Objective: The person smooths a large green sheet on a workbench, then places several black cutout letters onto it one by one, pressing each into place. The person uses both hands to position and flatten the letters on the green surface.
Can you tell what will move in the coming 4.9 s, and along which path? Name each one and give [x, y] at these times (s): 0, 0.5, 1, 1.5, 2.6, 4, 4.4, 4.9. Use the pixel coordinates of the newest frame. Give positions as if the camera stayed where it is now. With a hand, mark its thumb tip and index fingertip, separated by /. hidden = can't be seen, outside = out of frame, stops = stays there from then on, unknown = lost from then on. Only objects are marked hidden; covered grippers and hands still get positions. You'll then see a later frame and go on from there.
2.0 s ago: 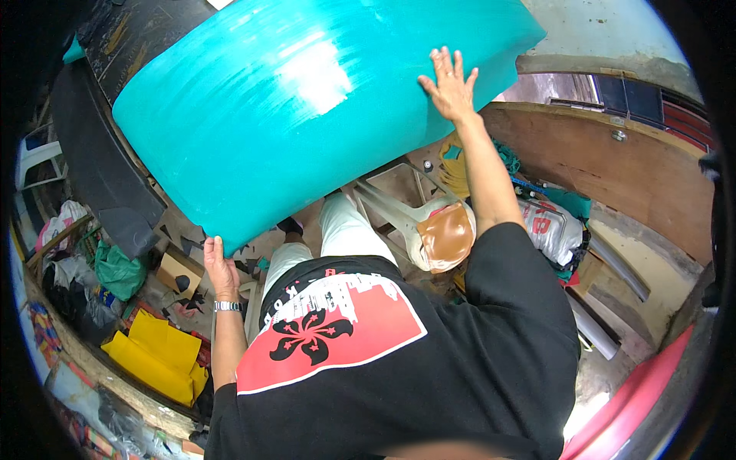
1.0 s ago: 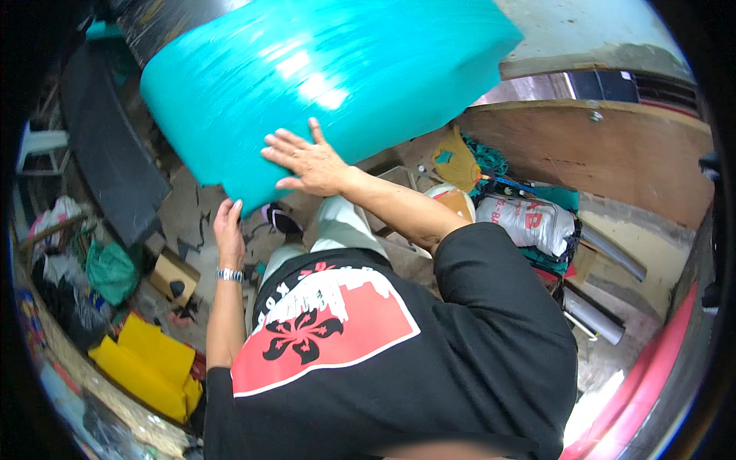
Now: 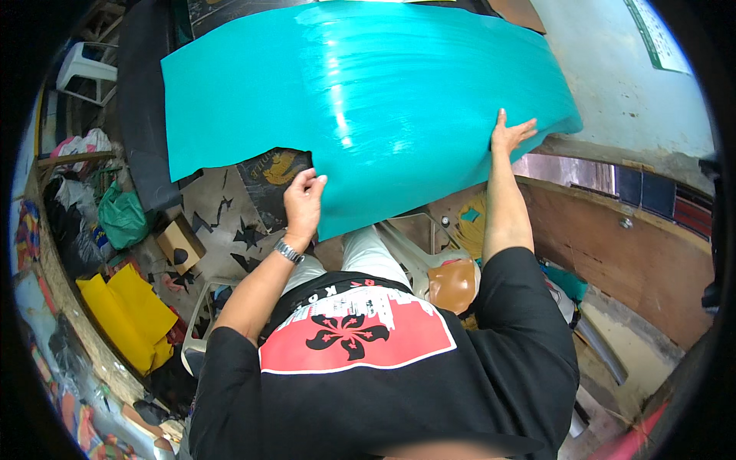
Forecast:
large green sheet: [368, 109] [355, 102] stops
left hand: [324, 178]/[317, 172] [261, 131]/[253, 116] [272, 125]/[262, 90] [288, 123]/[283, 83] [280, 124]/[277, 85] [248, 108]/[229, 72] [225, 107]/[210, 89] [230, 107]/[217, 83]
right hand: [498, 108]/[535, 121] [439, 70]/[456, 55] outside outside outside/[347, 11] [357, 36]/[384, 14] [302, 42]/[337, 13] [224, 65]/[251, 25]

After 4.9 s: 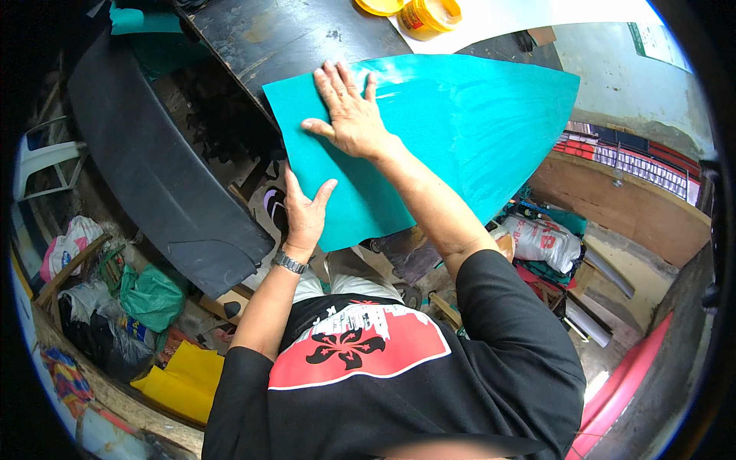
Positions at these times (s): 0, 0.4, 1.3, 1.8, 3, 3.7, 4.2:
large green sheet: [414, 140] [414, 140] [414, 140] [414, 140] [426, 130] stops
left hand: [334, 182]/[298, 153] [336, 172]/[285, 138] [315, 172]/[307, 135] [315, 162]/[301, 128] [311, 182]/[312, 183] [311, 179]/[309, 181] [304, 177]/[304, 180]
right hand: [302, 129]/[320, 71] [302, 94]/[296, 79] outside/[437, 2] [448, 94]/[460, 75] [415, 104]/[341, 93] [297, 149]/[323, 91] [421, 106]/[458, 87]

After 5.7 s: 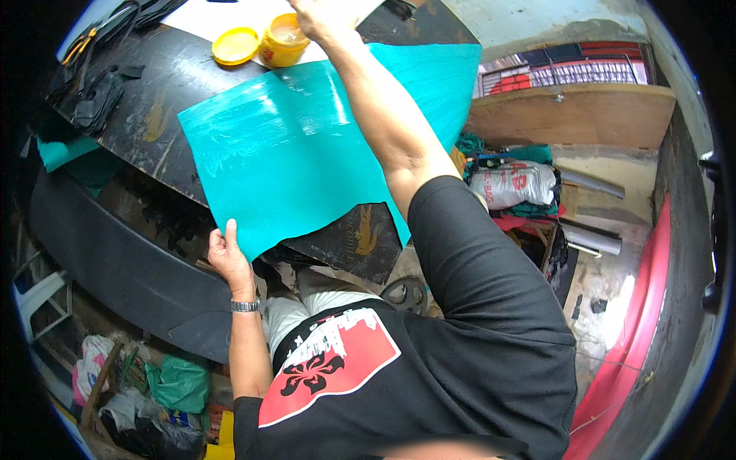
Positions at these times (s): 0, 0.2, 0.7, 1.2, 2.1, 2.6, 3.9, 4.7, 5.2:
left hand: [230, 221]/[234, 230] [228, 220]/[231, 229] [223, 219]/[224, 227] [236, 237]/[242, 244] [234, 235]/[236, 252] [237, 238]/[236, 254] [226, 232]/[233, 239] [247, 242]/[249, 251] [251, 249]/[256, 252]
right hand: [280, 15]/[309, 12] [281, 42]/[308, 70] [348, 136]/[361, 101] [239, 206]/[246, 145] [283, 189]/[302, 139] [227, 148]/[226, 107] [360, 171]/[382, 135] [222, 183]/[211, 171] [230, 220]/[203, 180]

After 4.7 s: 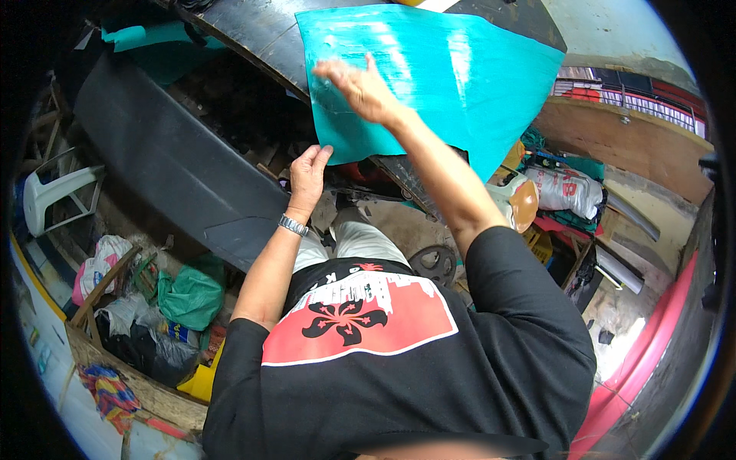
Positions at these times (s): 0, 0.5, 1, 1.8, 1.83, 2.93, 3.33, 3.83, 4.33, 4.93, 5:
large green sheet: [428, 83] [430, 83] [435, 86] [440, 92] [437, 93] [431, 96] [439, 116] [437, 108] [441, 101] [439, 81] [436, 81]
left hand: [329, 148]/[326, 159] [330, 156]/[332, 162] [325, 143]/[323, 155] [324, 132]/[326, 141] [323, 131]/[325, 140] [325, 141]/[327, 139] [334, 136]/[335, 135] [338, 133]/[340, 133] stops
right hand: [329, 80]/[315, 70] [320, 121]/[304, 77] [419, 28]/[415, 13] [460, 48]/[424, 69] [467, 66]/[433, 78] [357, 163]/[369, 120] [340, 152]/[353, 105] [347, 172]/[354, 128] [342, 171]/[355, 126] outside outside

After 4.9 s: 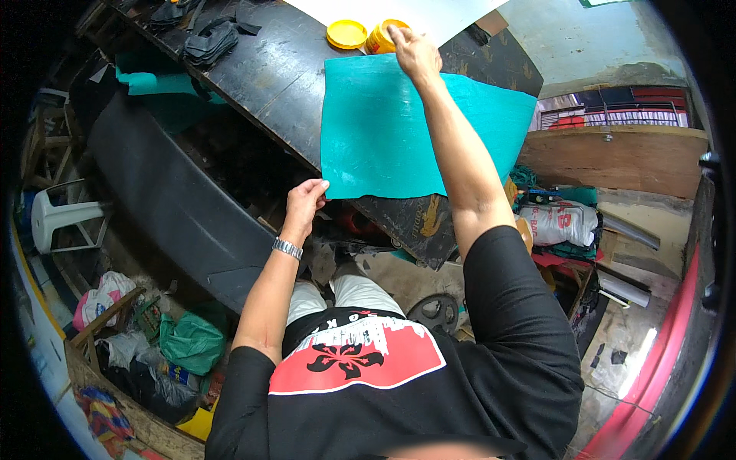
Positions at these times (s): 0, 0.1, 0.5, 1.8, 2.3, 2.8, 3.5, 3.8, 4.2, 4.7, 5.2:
large green sheet: [420, 132] [416, 133] [413, 134] [416, 142] [418, 144] [420, 144] [421, 144] [426, 143] [425, 150] [427, 151] [415, 164]
left hand: [326, 182]/[329, 184] [327, 185]/[330, 186] [329, 186]/[330, 187] [321, 182]/[322, 183] [323, 183]/[324, 183] [304, 172]/[323, 184] [296, 165]/[324, 182] [311, 172]/[319, 183] [316, 186]/[316, 189] [309, 191]/[307, 195] [280, 217]/[280, 221]
right hand: [387, 31]/[397, 31] [391, 25]/[405, 29] [387, 20]/[400, 30] [358, 209]/[385, 173] [375, 192]/[403, 162] [312, 214]/[332, 168] [315, 208]/[331, 161] [321, 228]/[331, 182] [420, 203]/[431, 194] [375, 220]/[395, 188] [469, 219]/[454, 214]

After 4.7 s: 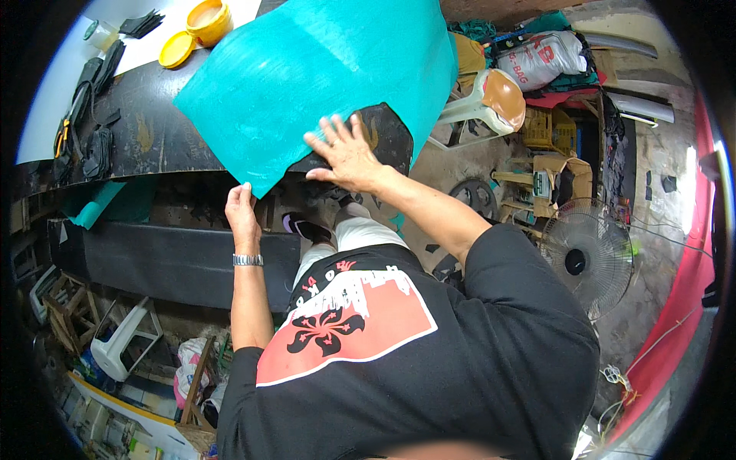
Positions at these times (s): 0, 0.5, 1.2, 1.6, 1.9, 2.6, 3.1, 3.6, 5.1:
large green sheet: [324, 71] [320, 92] [326, 96] [322, 109] [320, 108] [327, 88] [316, 94] [314, 88] [314, 88]
left hand: [247, 184]/[249, 187] [241, 221]/[244, 223] [215, 244]/[218, 245] [224, 254]/[227, 256] [222, 259]/[226, 259] [226, 235]/[230, 237] [235, 227]/[239, 229] [219, 234]/[221, 233] [214, 198]/[197, 200]
right hand: [311, 169]/[314, 127] [413, 106]/[401, 108] [415, 149]/[413, 162] [416, 110]/[414, 110] [436, 119]/[437, 129] [447, 76]/[455, 80] [414, 106]/[426, 105] [391, 115]/[418, 81] [176, 78]/[135, 72]

